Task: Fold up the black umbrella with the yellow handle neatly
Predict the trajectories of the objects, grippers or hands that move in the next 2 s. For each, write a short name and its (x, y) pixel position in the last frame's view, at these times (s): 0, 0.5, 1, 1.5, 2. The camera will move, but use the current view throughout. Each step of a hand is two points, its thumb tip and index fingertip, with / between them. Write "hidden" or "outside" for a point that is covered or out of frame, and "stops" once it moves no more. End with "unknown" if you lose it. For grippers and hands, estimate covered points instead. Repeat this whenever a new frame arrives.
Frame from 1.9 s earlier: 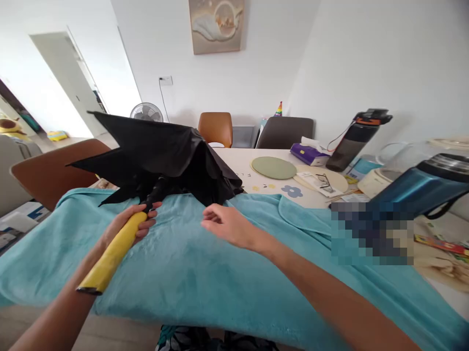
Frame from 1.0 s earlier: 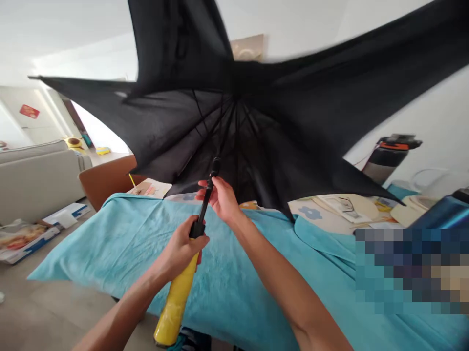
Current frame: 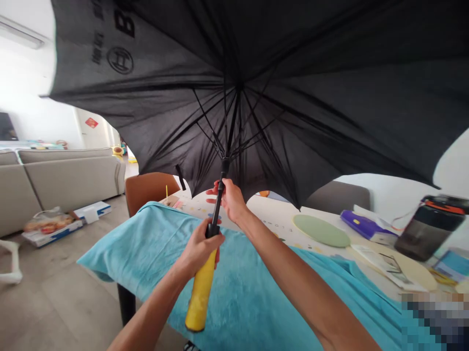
black umbrella with yellow handle: (227, 151) (215, 180) (226, 169) (230, 164) (237, 170)
left hand: (224, 236)/(221, 225) (222, 230)/(216, 225) (232, 237)/(223, 222) (236, 250)/(231, 249) (237, 243)/(233, 245)
right hand: (222, 180)/(217, 184) (209, 200)/(209, 209) (220, 185)/(222, 195) (224, 181)/(225, 192) (227, 193)/(221, 207)

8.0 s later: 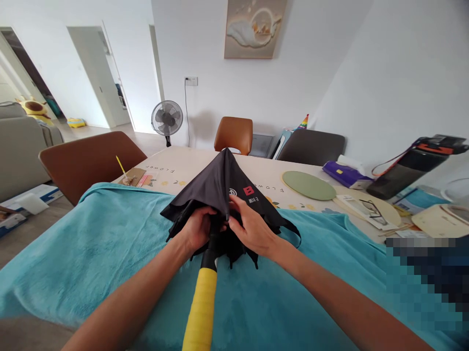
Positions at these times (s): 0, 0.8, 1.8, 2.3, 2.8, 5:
left hand: (216, 211)/(220, 209) (232, 220)/(230, 218) (218, 213)/(226, 214) (225, 220)/(226, 220) (223, 220)/(226, 220) unknown
right hand: (230, 217)/(223, 196) (223, 215)/(214, 209) (262, 198)/(253, 192) (223, 201)/(219, 193) (247, 172)/(245, 172) (223, 247)/(212, 235)

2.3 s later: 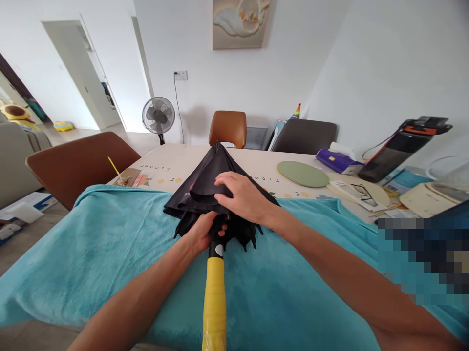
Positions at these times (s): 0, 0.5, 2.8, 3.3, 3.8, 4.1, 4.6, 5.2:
right hand: (219, 194)/(215, 187) (242, 164)/(240, 163) (223, 238)/(211, 228) (225, 234)/(213, 227) (230, 226)/(217, 220) (222, 228)/(212, 224) (215, 237)/(207, 226) (241, 225)/(239, 204)

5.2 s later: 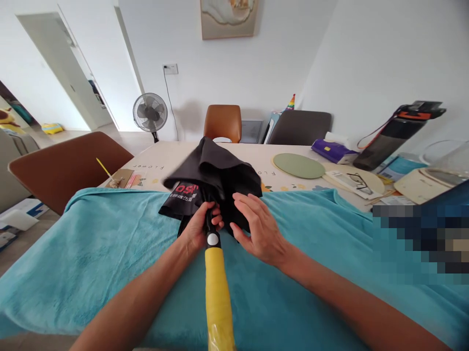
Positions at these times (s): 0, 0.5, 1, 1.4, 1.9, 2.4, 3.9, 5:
right hand: (236, 221)/(233, 201) (236, 212)/(229, 192) (229, 222)/(214, 217) (229, 227)/(211, 222) (251, 195)/(241, 195) (265, 191)/(261, 191) (252, 204)/(255, 204) (219, 213)/(224, 218)

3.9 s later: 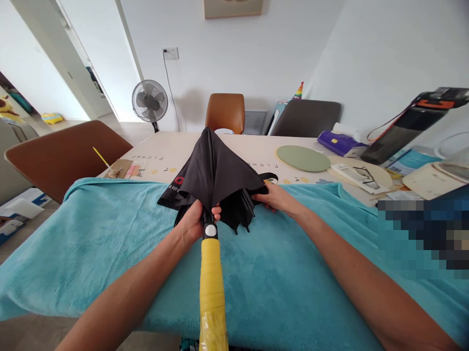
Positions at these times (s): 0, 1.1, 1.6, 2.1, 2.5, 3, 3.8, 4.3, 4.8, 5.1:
black umbrella with yellow handle: (211, 187) (211, 188) (213, 189) (209, 188) (209, 187) (213, 185) (208, 182) (204, 181) (217, 188) (218, 196)
left hand: (213, 197)/(214, 199) (214, 198)/(216, 200) (218, 199)/(218, 202) (214, 192)/(218, 199) (211, 191)/(220, 198) (211, 192)/(218, 197) (220, 199)/(218, 205) (213, 192)/(206, 196) (225, 208)/(218, 210) (225, 212)/(219, 214)
right hand: (253, 196)/(256, 197) (218, 205)/(223, 210) (222, 212)/(229, 220) (213, 216)/(218, 232) (199, 210)/(199, 224) (213, 212)/(217, 214) (203, 233)/(212, 232) (236, 162)/(244, 173) (227, 148)/(228, 150) (200, 187)/(205, 178)

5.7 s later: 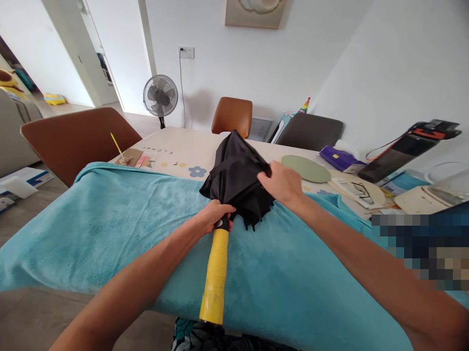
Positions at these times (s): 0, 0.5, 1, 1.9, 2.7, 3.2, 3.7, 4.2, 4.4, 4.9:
left hand: (238, 210)/(229, 211) (238, 212)/(230, 214) (239, 212)/(230, 215) (240, 205)/(230, 213) (240, 210)/(231, 214) (237, 198)/(230, 209) (235, 199)/(230, 208) (234, 198)/(230, 207) (233, 195)/(231, 206) (231, 192)/(233, 204)
right hand: (263, 173)/(265, 175) (282, 180)/(282, 179) (275, 169)/(275, 172) (264, 191)/(267, 173) (230, 136)/(232, 130) (250, 167)/(246, 158) (264, 202)/(261, 189) (279, 182)/(275, 174) (281, 164)/(283, 157) (253, 173)/(252, 173)

